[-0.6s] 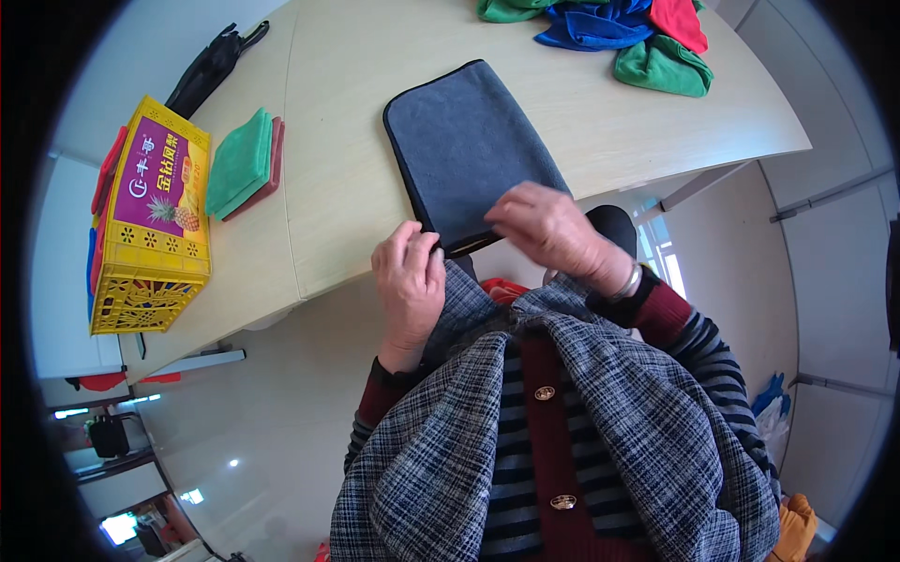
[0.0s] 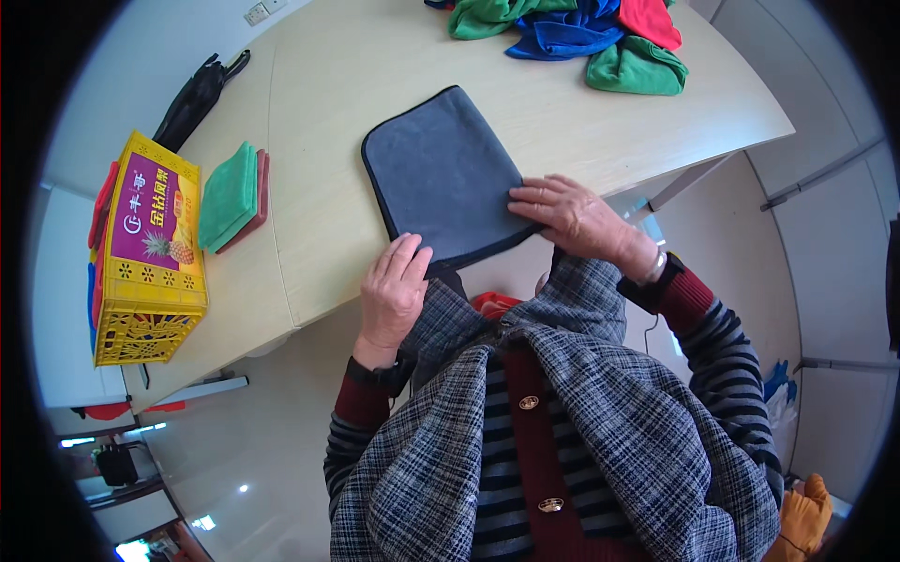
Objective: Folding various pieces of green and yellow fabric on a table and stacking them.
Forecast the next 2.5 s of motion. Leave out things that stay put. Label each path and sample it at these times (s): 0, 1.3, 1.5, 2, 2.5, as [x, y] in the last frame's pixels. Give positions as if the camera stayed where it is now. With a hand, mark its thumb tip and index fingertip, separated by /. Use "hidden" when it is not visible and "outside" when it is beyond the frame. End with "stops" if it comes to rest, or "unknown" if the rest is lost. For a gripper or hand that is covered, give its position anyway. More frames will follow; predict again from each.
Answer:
left hand: [418, 279]/[427, 248] [374, 156]/[375, 154] [395, 146]/[398, 149] [395, 140]/[380, 146] [401, 137]/[381, 136]
right hand: [542, 233]/[512, 201] [488, 207]/[482, 166] [490, 208]/[496, 159] [508, 179]/[515, 155] [471, 179]/[468, 143]

